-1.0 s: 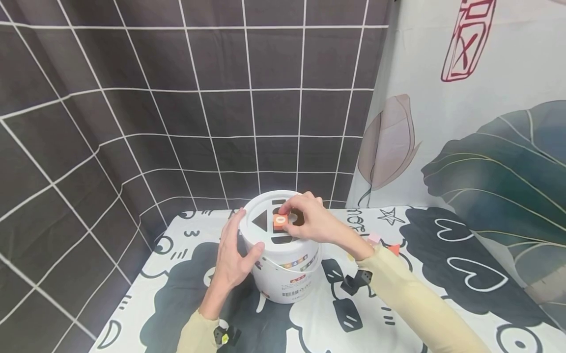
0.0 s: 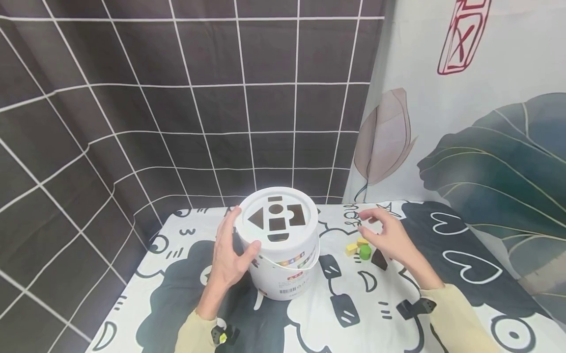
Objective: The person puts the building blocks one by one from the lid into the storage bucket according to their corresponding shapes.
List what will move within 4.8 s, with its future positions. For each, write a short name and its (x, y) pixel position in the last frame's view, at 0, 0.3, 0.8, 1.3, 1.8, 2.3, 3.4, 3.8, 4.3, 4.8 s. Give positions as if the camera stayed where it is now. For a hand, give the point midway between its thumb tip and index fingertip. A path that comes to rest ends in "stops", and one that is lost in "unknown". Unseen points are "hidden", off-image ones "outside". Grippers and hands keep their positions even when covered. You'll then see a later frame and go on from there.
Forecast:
red-orange triangular block: (390, 246) (390, 246) (390, 246) (390, 246) (390, 247) (390, 246) (389, 245) (382, 235) (357, 215) (330, 206)
right hand: (364, 224) (379, 242) (394, 247) (400, 249) (400, 250) (400, 251) (399, 248) (393, 236) (368, 215) (342, 205)

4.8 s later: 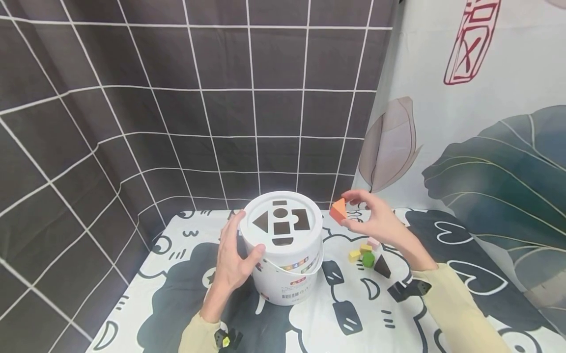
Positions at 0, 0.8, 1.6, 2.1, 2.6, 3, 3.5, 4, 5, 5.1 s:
red-orange triangular block: (338, 210) (281, 210) (261, 214) hidden hidden hidden hidden hidden hidden hidden
right hand: (347, 210) (288, 212) (268, 216) (300, 199) (360, 209) (375, 233) (383, 251) (389, 263) (390, 269) (390, 269)

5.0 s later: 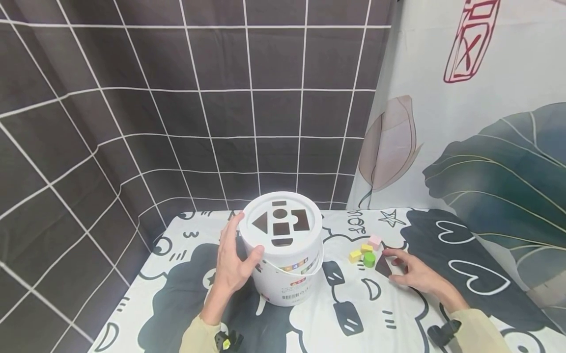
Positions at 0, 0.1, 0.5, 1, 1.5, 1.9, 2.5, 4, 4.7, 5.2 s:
dark purple triangular block: (383, 267) (383, 267) (383, 266) (382, 267) (383, 267) (380, 260) (368, 243) (323, 211) (288, 211) (276, 213)
right hand: (390, 269) (390, 269) (390, 269) (389, 268) (389, 269) (388, 261) (377, 244) (332, 211) (296, 213) (282, 216)

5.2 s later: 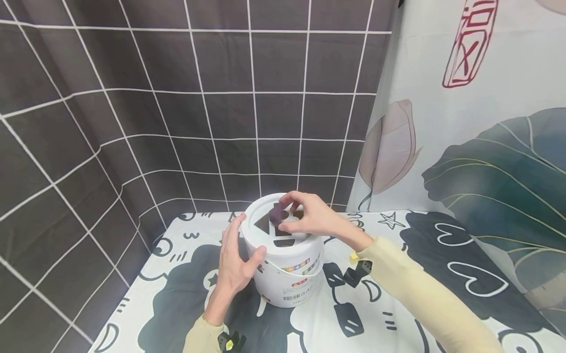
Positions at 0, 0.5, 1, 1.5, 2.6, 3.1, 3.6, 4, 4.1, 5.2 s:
dark purple triangular block: (278, 214) (264, 218) hidden hidden hidden hidden hidden hidden hidden hidden
right hand: (284, 217) (272, 220) (276, 212) (334, 201) (379, 249) (379, 260) (378, 262) (377, 263) (377, 263) (381, 260)

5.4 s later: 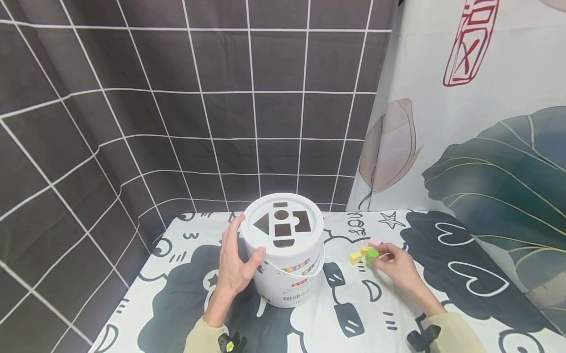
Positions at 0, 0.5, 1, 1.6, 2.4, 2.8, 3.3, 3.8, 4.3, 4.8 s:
green cylinder block: (372, 255) (365, 241) (353, 224) (334, 206) (294, 204) (286, 206) (282, 208) (279, 211) hidden hidden
right hand: (379, 257) (373, 242) (361, 224) (341, 207) (300, 204) (292, 205) (287, 207) (287, 207) (315, 199) (353, 222)

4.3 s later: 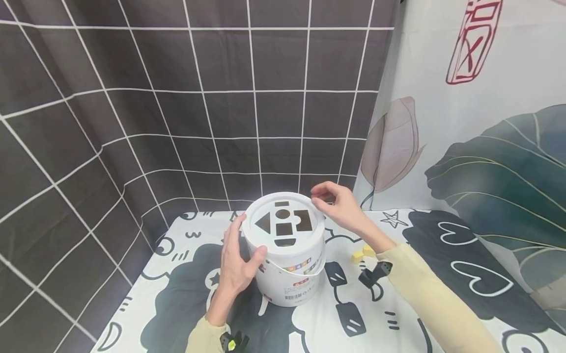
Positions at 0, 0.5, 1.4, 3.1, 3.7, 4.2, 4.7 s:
yellow notched block: (369, 251) (369, 251) (369, 251) (368, 250) (369, 251) (370, 245) (358, 214)
right hand: (317, 198) (354, 222) (378, 245) (378, 252) (378, 253) (378, 244) (368, 214)

